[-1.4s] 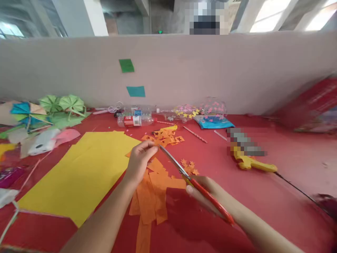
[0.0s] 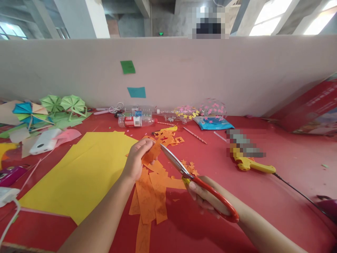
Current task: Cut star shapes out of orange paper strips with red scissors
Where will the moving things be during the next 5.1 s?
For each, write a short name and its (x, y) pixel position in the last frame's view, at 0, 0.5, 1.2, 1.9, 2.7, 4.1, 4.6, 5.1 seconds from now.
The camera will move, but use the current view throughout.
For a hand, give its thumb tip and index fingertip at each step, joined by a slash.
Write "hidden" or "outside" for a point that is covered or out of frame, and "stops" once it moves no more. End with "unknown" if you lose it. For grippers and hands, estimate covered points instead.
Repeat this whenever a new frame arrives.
orange paper strip with star cutouts: (152, 153) (163, 149) (143, 147) (140, 143) (140, 143) (149, 157) (150, 157) (144, 149)
left hand: (151, 141)/(154, 146) (170, 157)/(176, 166) (156, 146)/(157, 155) (154, 148)/(150, 161) (154, 148)/(150, 161) (160, 148)/(160, 159) (161, 148)/(161, 160) (157, 147)/(158, 153)
right hand: (187, 181)/(197, 198) (193, 171)/(195, 193) (178, 186)/(195, 196) (178, 189)/(194, 200) (179, 189)/(194, 199) (182, 181)/(188, 201) (177, 183)/(189, 201) (177, 181)/(193, 198)

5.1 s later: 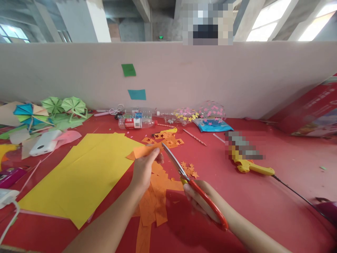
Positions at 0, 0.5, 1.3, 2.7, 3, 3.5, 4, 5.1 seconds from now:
orange paper strip with star cutouts: (144, 150) (145, 140) (148, 140) (152, 137) (152, 135) (154, 135) (157, 136) (149, 136)
right hand: (177, 183)/(193, 199) (182, 183)/(194, 199) (182, 184)/(194, 200) (181, 182)/(196, 198) (180, 186)/(194, 199) (179, 188)/(193, 201) (178, 189)/(194, 202) (179, 186)/(192, 200)

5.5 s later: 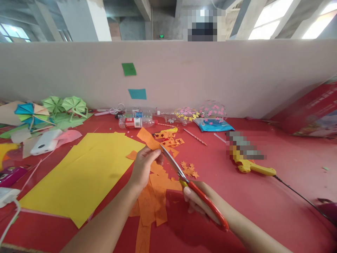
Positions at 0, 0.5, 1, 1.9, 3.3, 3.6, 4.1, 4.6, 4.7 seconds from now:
orange paper strip with star cutouts: (148, 139) (149, 139) (149, 139) (157, 134) (170, 139) (172, 142) stops
left hand: (160, 150)/(162, 155) (160, 150)/(162, 155) (160, 151)/(162, 156) (154, 147)/(153, 155) (157, 148)/(157, 154) stops

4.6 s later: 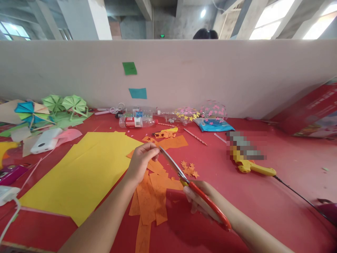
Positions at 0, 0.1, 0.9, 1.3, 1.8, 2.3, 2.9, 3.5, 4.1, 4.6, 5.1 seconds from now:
orange paper strip with star cutouts: (173, 143) (173, 143) (172, 144) (171, 142) (166, 136) (164, 136) (165, 136) (164, 136) (170, 141) (173, 148) (174, 149)

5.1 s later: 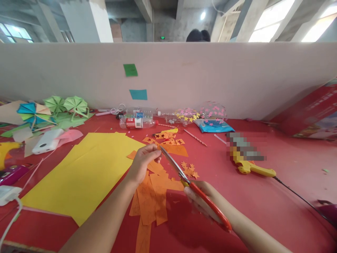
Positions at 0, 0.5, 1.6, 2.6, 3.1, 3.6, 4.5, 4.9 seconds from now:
orange paper strip with star cutouts: (174, 150) (168, 154) (166, 162) (166, 153) (168, 153) (167, 160) (173, 153) (176, 152)
left hand: (160, 151)/(159, 158) (156, 149)/(157, 155) (154, 151)/(154, 155) (155, 149)/(155, 157) (155, 150)/(154, 159) (153, 153)/(147, 162) (157, 150)/(156, 159) (159, 150)/(157, 160)
right hand: (178, 187)/(195, 200) (177, 188)/(193, 200) (177, 192)/(195, 202) (179, 188)/(193, 202) (180, 192)/(192, 203) (178, 195)/(194, 203) (180, 190)/(193, 202) (182, 187)/(194, 202)

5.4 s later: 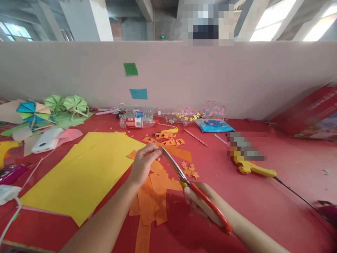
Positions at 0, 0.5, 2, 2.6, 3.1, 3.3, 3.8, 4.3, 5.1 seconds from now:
red-handled scissors: (191, 185) (190, 185) (226, 156) (217, 158) (202, 163) (203, 163) (205, 164) (193, 179) (193, 179)
orange paper strip with star cutouts: (177, 153) (176, 151) (198, 162) (187, 169) (185, 172) (183, 169) (176, 161) (153, 142) (151, 143)
left hand: (160, 150)/(158, 160) (161, 150)/(161, 161) (180, 163)/(177, 169) (186, 175)/(190, 160) (182, 169)/(176, 176) (176, 157)/(177, 162) (189, 172)/(187, 183) (162, 148)/(161, 155) (161, 147)/(161, 154)
right hand: (180, 185)/(192, 203) (177, 187)/(193, 203) (209, 159)/(214, 172) (200, 162)/(203, 173) (191, 172)/(197, 175) (193, 173)/(198, 175) (190, 172)/(194, 175) (183, 187)/(199, 192) (184, 183)/(196, 197)

